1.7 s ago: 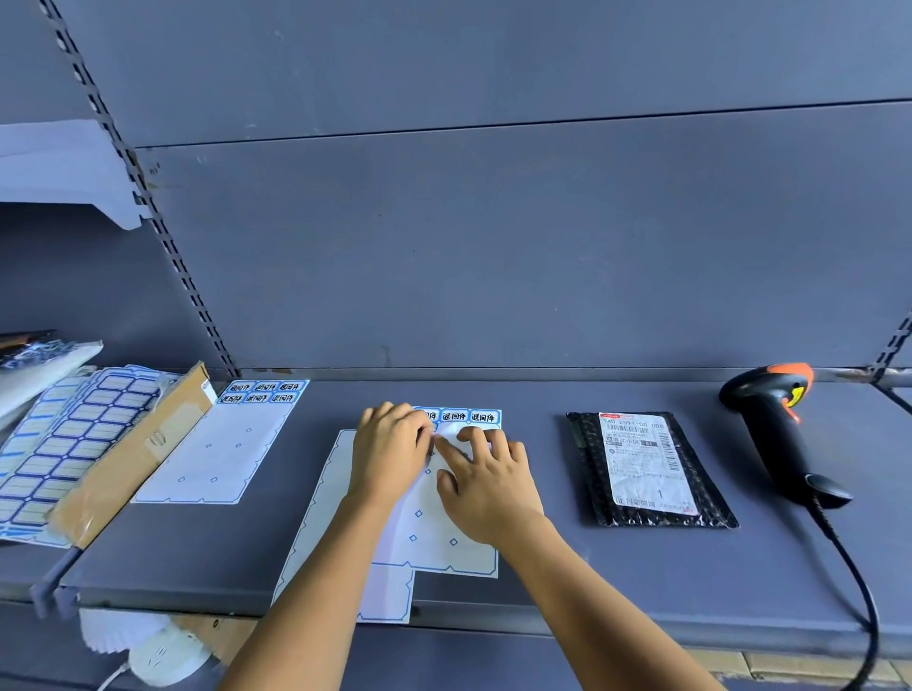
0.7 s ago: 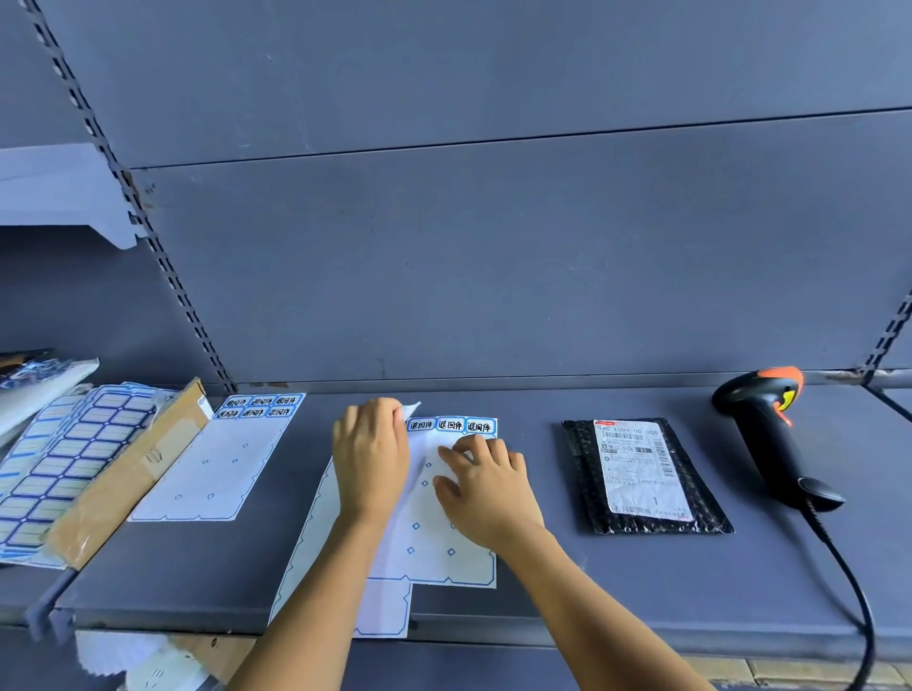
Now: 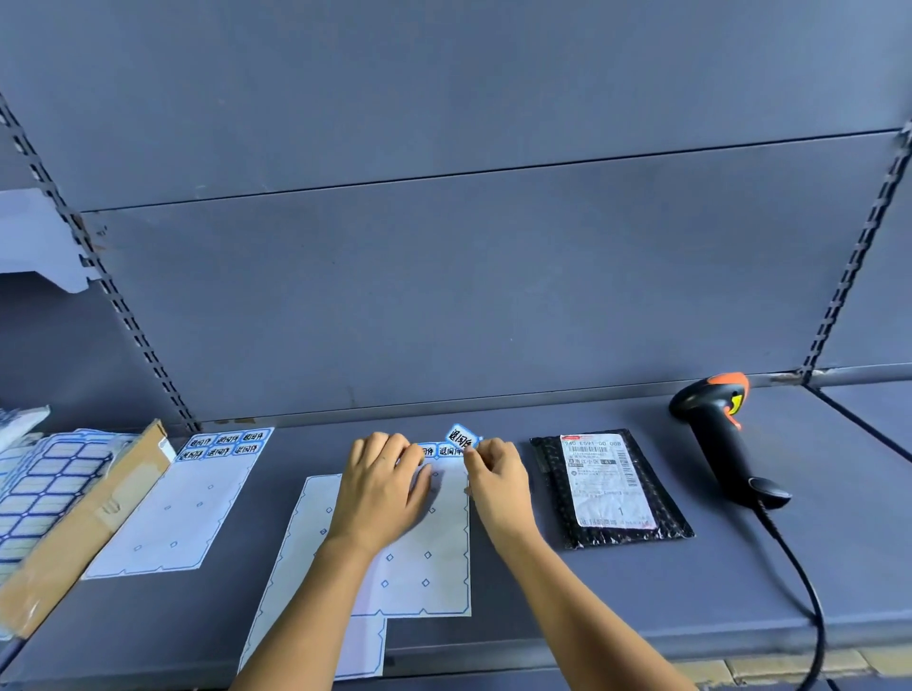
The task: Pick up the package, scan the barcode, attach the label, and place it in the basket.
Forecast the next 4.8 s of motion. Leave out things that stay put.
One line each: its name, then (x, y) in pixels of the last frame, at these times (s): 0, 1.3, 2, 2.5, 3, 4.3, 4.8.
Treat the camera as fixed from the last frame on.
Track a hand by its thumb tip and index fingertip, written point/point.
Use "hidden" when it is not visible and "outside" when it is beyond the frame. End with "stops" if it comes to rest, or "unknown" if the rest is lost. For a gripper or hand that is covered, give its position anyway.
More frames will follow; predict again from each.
black bubble mailer: (611, 489) (611, 489) (611, 489) (605, 468) (809, 586) hidden hidden
small blue-bordered sticker: (462, 437) (648, 500) (658, 505) (642, 484) (854, 631) hidden hidden
left hand: (423, 455)/(408, 467) (634, 520)/(636, 503) (664, 533)/(659, 492) (560, 474)/(568, 444) (605, 511)/(617, 503) unknown
right hand: (469, 449)/(469, 466) (672, 518)/(687, 532) (694, 490)/(694, 504) (628, 492)/(649, 482) (845, 653)/(863, 643) unknown

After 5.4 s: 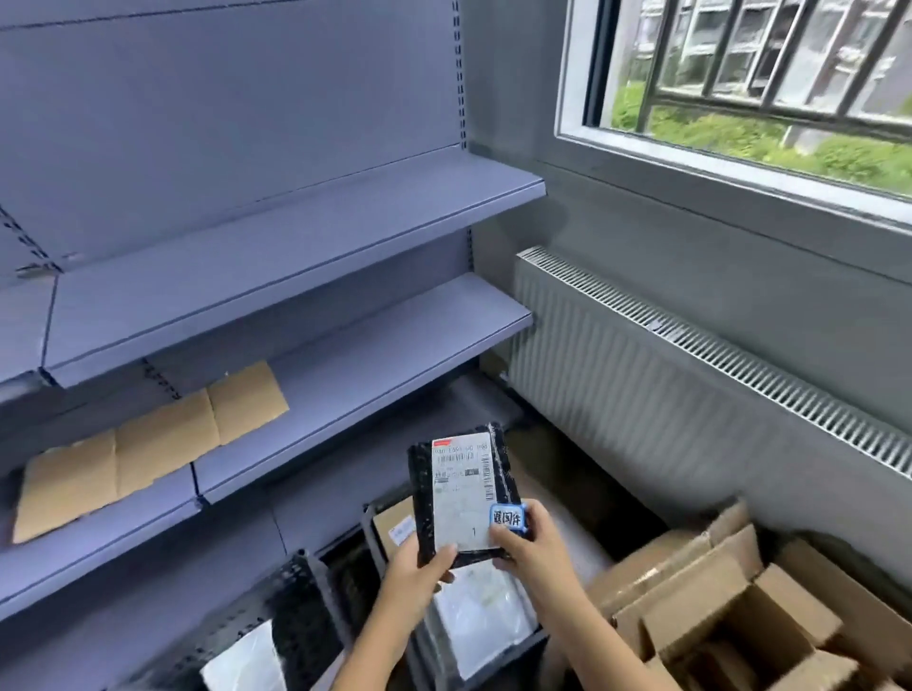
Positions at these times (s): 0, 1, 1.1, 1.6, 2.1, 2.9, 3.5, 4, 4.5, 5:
black bubble mailer: (465, 494) (459, 586) (460, 587) (462, 582) (462, 582) (462, 582) (462, 582) (462, 582) hidden hidden
white plastic mailer: (248, 664) (248, 664) (248, 664) (248, 664) (248, 664) (248, 664) outside outside outside outside
small blue-bordered sticker: (507, 517) (483, 599) (483, 599) (488, 598) (488, 598) hidden hidden hidden hidden hidden
left hand: (458, 543)/(457, 527) (452, 617)/(445, 621) (453, 621)/(453, 625) (436, 632)/(433, 636) outside outside outside outside outside outside
right hand: (490, 534)/(498, 522) (485, 617)/(482, 617) (484, 615)/(481, 616) (462, 612)/(461, 616) (361, 675)/(352, 674) outside outside outside outside outside

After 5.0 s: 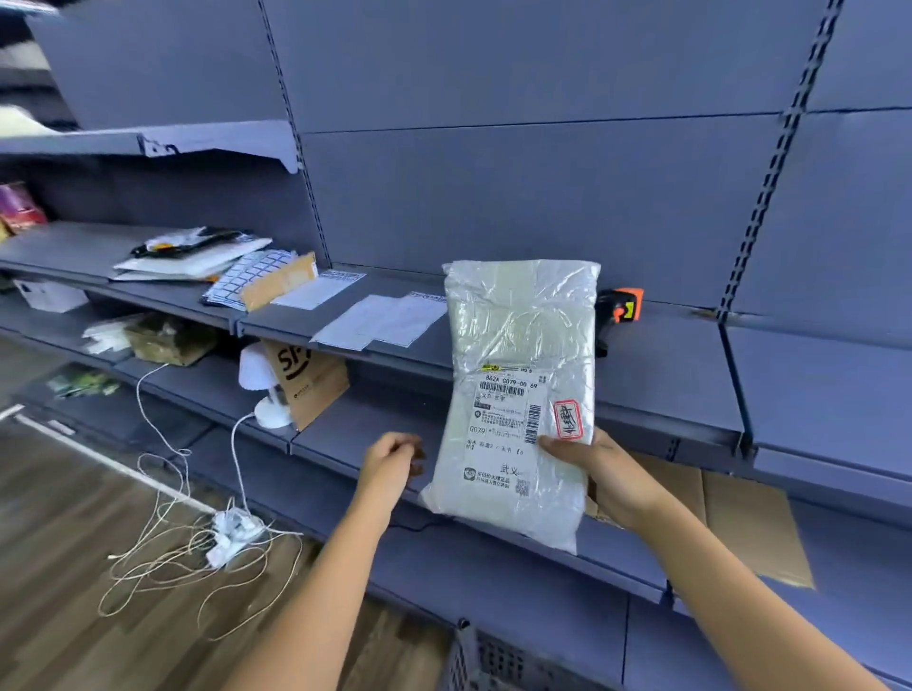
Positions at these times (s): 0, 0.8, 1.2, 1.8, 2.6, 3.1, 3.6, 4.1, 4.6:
white plastic mailer: (516, 399) (481, 311) (492, 304) (496, 265) (518, 259) (518, 256) (516, 260) (514, 248) (508, 328)
black and orange barcode scanner: (610, 316) (610, 316) (610, 316) (602, 311) (495, 269) (484, 262) (596, 316) (584, 319) (584, 319)
white sticker backing sheet: (408, 318) (408, 318) (408, 318) (408, 318) (408, 318) (408, 318) (408, 318) (408, 318) (426, 323)
left hand: (404, 445)/(422, 442) (406, 318)/(412, 325) (425, 307)/(434, 325) (463, 306)/(464, 296) (480, 299)/(481, 296) (480, 298)/(480, 295) (480, 298)/(476, 298) (479, 287)/(480, 279) (438, 297)/(449, 286)
right hand: (536, 444)/(525, 422) (474, 324)/(480, 317) (485, 315)/(484, 302) (562, 302)/(587, 293) (481, 273)/(491, 263) (476, 269)/(480, 264) (586, 332)/(605, 320) (523, 287)/(546, 269) (518, 340)/(551, 316)

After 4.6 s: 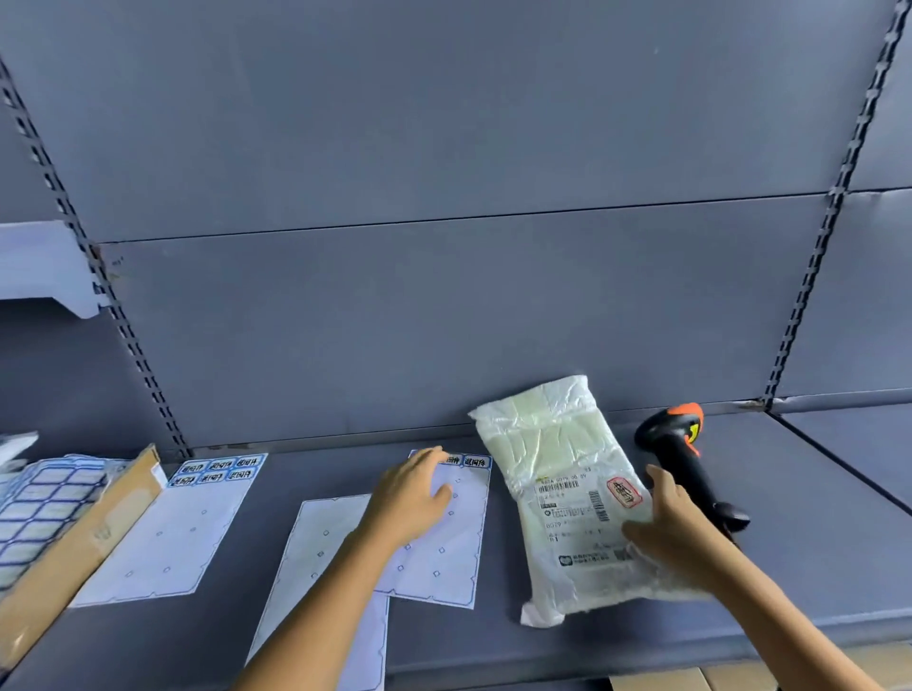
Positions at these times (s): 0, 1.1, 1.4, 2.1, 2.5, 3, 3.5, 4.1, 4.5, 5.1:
white plastic mailer: (577, 502) (597, 529) stops
small blue-bordered sticker: (476, 462) (468, 478) (467, 482) (468, 469) (464, 464) (447, 467) (438, 451) (493, 449) (525, 422) (624, 477)
white sticker backing sheet: (435, 530) (441, 565) (442, 568) (443, 560) stops
left hand: (444, 478)/(446, 450) (476, 487)/(465, 464) (475, 479)/(466, 485) (465, 463)/(463, 469) (468, 465)/(463, 463) (451, 459)/(451, 472) (422, 447)/(423, 455) (477, 469)/(461, 461) (504, 503)/(518, 490) (502, 498)/(517, 489)
right hand: (629, 531)/(641, 471) (487, 483)/(488, 455) (481, 478)/(487, 453) (472, 471)/(477, 477) (473, 471)/(470, 476) (477, 477)/(474, 484) (486, 472)/(485, 470) (505, 452)/(505, 466) (537, 431)/(535, 442) (653, 478)/(653, 493)

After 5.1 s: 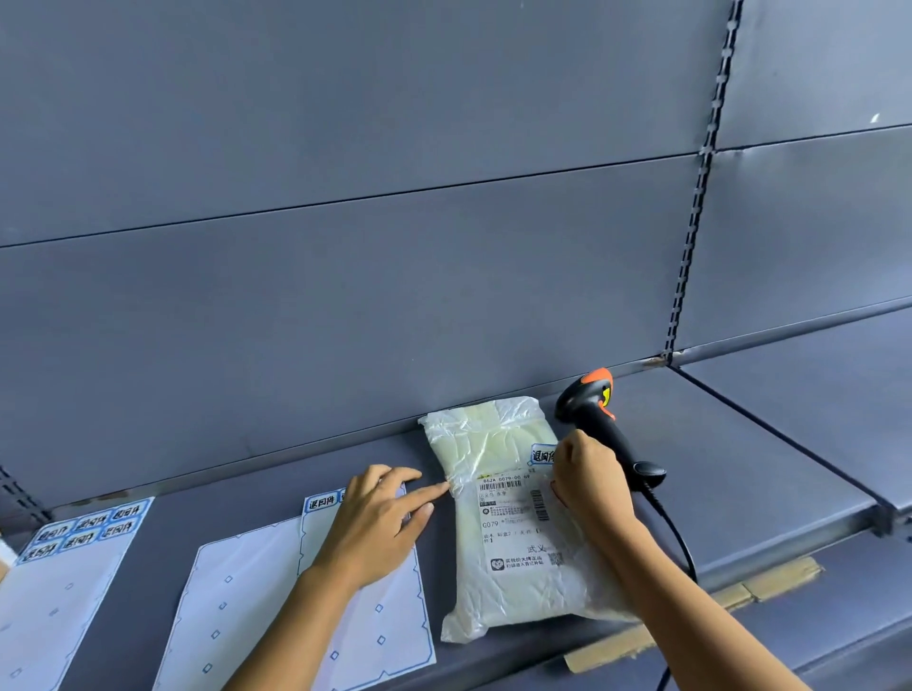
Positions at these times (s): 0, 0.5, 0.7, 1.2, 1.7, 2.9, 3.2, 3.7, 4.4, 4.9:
white plastic mailer: (517, 513) (517, 513) (517, 513) (517, 513) (517, 513) outside outside hidden hidden hidden
small blue-bordered sticker: (544, 454) (547, 456) (544, 456) (547, 462) (545, 457) outside outside hidden hidden hidden
left hand: (426, 499)/(443, 485) (536, 478)/(536, 471) (536, 479)/(532, 474) (531, 476)/(524, 478) (507, 467)/(504, 472) (805, 589)/(816, 582) outside unknown
right hand: (572, 449)/(573, 465) (567, 443)/(572, 461) (562, 444)/(569, 455) (580, 457)/(572, 445) (564, 446)/(563, 445) outside outside unknown

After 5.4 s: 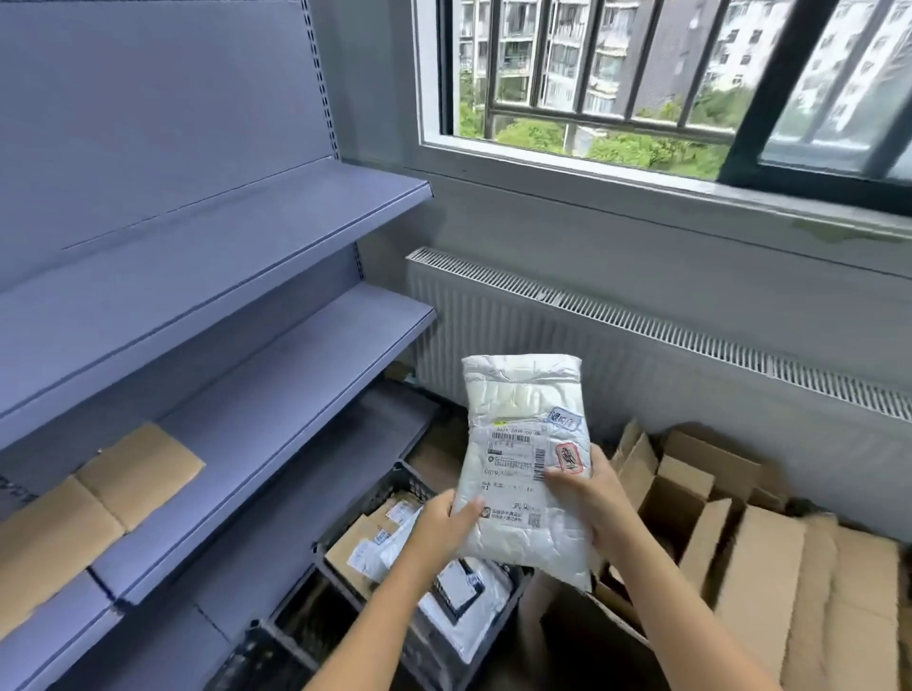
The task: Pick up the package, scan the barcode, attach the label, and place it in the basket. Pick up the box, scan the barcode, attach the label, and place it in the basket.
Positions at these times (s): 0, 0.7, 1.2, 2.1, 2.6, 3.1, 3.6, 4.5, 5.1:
white plastic mailer: (524, 464) (376, 471) (421, 548) (418, 582) (412, 599) (420, 594) (420, 594) hidden hidden
small blue-bordered sticker: (564, 419) (383, 433) (420, 513) hidden hidden (419, 569) (419, 569) hidden hidden
left hand: (484, 496)/(482, 512) (374, 494)/(374, 513) (424, 586)/(415, 602) (453, 632)/(424, 647) (445, 633)/(416, 632) (398, 635)/(375, 628) outside outside outside
right hand: (542, 475)/(556, 448) (428, 440)/(427, 435) (452, 547)/(452, 541) (427, 591)/(398, 585) (412, 606)/(384, 603) (412, 611)/(408, 613) outside/(311, 690) outside outside

